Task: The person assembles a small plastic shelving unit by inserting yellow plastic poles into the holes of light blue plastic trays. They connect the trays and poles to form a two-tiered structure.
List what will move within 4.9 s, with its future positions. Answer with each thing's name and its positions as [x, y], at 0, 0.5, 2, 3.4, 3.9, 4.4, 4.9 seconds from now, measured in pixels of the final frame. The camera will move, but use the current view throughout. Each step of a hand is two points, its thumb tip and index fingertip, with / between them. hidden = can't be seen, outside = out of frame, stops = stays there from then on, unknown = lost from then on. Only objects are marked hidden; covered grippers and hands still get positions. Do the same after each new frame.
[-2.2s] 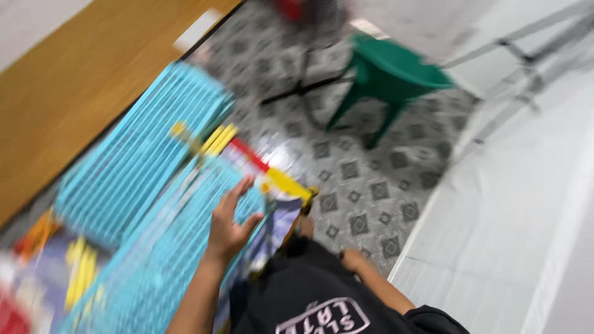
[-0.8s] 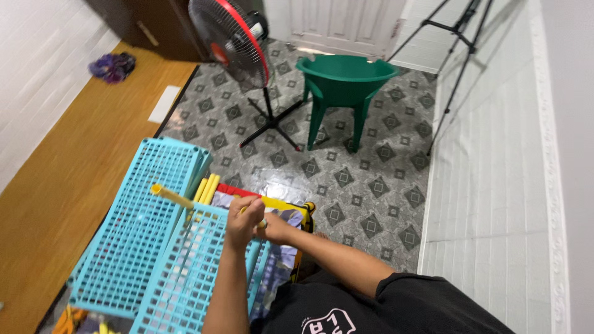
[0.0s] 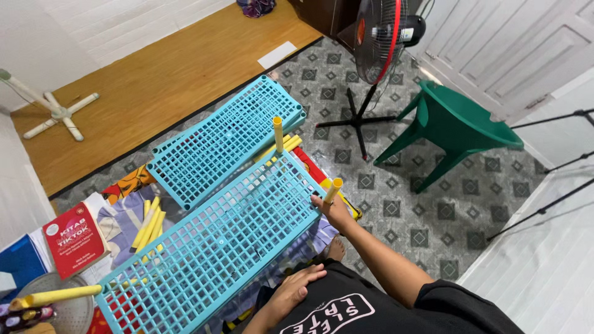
left hand: [305, 285]/[324, 272] [278, 295]/[331, 296] [349, 178]/[347, 183] [351, 201]/[354, 183] [348, 177]/[337, 193] [348, 194]/[348, 185] [350, 197]/[348, 174]
right hand: [313, 197]/[312, 195] [311, 196]/[311, 196] [315, 198]/[319, 185] [316, 198]/[312, 197] [314, 201]/[315, 200] [317, 199]/[316, 198] [317, 197]/[318, 194]

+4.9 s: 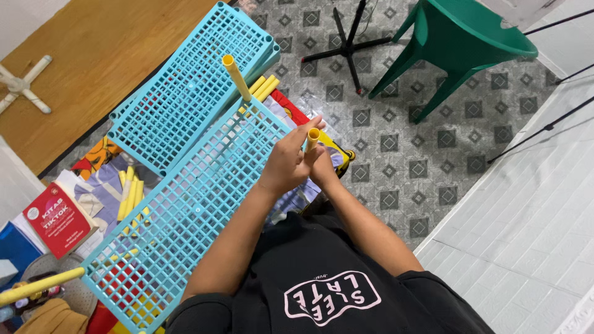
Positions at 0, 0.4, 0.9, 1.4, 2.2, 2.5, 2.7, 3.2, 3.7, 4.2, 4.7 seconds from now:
yellow plastic pole: [312, 142] [306, 145] [313, 138] [313, 136] [276, 119] [294, 143] [333, 113] [323, 93] [264, 109] [260, 92] hidden
left hand: [323, 146]/[319, 120] [323, 145]/[310, 134] [321, 145]/[321, 126] [329, 141]/[307, 128] [280, 109]/[256, 111] [296, 133]/[277, 127] [341, 133]/[316, 113] [291, 160]/[264, 147] [286, 155]/[261, 142] [276, 147]/[257, 141] [265, 116]/[237, 108]
right hand: [300, 149]/[301, 145] [298, 153]/[302, 143] [301, 150]/[299, 155] [293, 152]/[298, 145] [292, 154]/[298, 148] [315, 174]/[319, 143] [329, 163]/[325, 155] [317, 111]/[318, 110] [272, 114]/[270, 120] [318, 118]/[317, 123] [255, 82]/[252, 59]

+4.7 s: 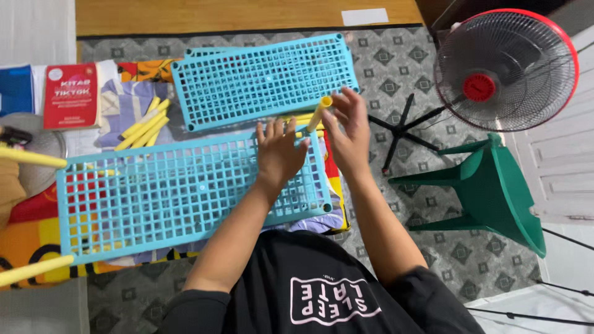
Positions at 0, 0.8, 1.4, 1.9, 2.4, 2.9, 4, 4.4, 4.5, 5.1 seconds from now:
yellow plastic pole: [318, 113] [316, 97] [315, 100] [311, 103] [312, 100] [317, 100] [314, 93] [314, 93] [314, 92] [313, 83]
left hand: [308, 141]/[292, 117] [307, 131]/[291, 110] [306, 134]/[289, 111] [302, 134]/[286, 114] [303, 135]/[287, 114] [303, 134]/[287, 115] [302, 133]/[287, 114] [302, 132]/[285, 113] stops
right hand: [328, 116]/[340, 98] [310, 91]/[326, 96] [304, 104]/[318, 109] [303, 89]/[305, 108] [300, 114]/[314, 112] [302, 85]/[309, 104] [303, 88]/[305, 95] [296, 93]/[317, 100] [298, 98]/[319, 100] [288, 88]/[308, 100]

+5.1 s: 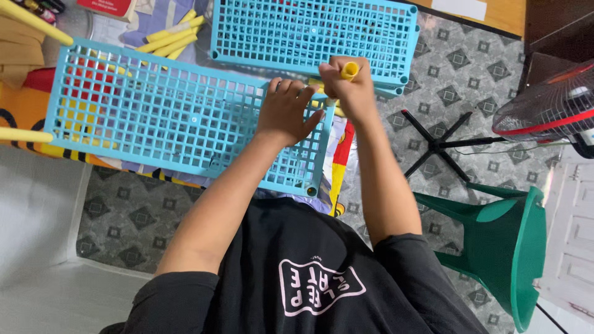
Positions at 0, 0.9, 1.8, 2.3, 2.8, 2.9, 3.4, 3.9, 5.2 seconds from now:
yellow plastic pole: [343, 79] [388, 138] [342, 115] hidden hidden hidden hidden hidden hidden
yellow plastic pole: [24, 135] [24, 135] [24, 135] [120, 156] outside outside outside outside outside
left hand: [321, 113]/[312, 88] [321, 114]/[317, 88] [328, 112]/[323, 84] [292, 145]/[303, 115] [133, 143]/[143, 136] [136, 141]/[145, 135] [120, 174]/[126, 172] outside/[4, 150] outside
right hand: [325, 64]/[342, 88] [402, 139]/[386, 145] [335, 147]/[343, 150] [368, 203]/[374, 206] [238, 234]/[243, 236] [235, 234]/[241, 234] [211, 258]/[220, 261] [183, 253]/[192, 253] outside

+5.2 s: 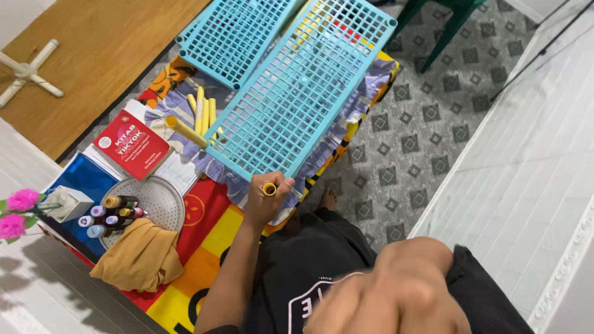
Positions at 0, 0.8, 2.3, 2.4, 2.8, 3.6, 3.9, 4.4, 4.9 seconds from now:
left hand: [291, 181]/[275, 196] [299, 182]/[289, 199] [284, 168]/[281, 189] [292, 172]/[283, 190] [304, 192]/[287, 202] [298, 214]/[274, 208] [299, 188]/[285, 201] [301, 200]/[286, 198] [293, 179]/[280, 198]
right hand: outside [265, 162]/[262, 128] stops

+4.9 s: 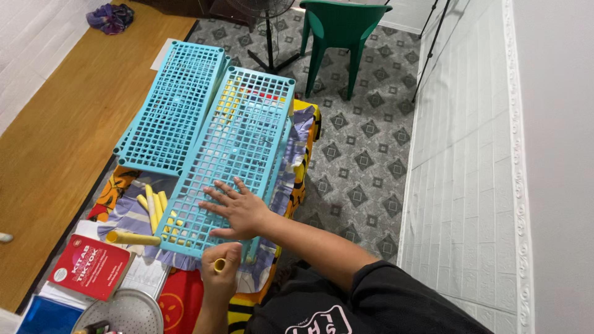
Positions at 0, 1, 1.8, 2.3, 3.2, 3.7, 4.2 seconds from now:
yellow plastic pole: [222, 264] [222, 263] [217, 267] [213, 268] [214, 270] [211, 274] [210, 265]
left hand: [237, 245]/[232, 267] [235, 263]/[227, 252] [227, 269]/[219, 256] [231, 259]/[208, 266] [226, 269]/[208, 269] [221, 275]/[210, 256] [225, 264]/[205, 264]

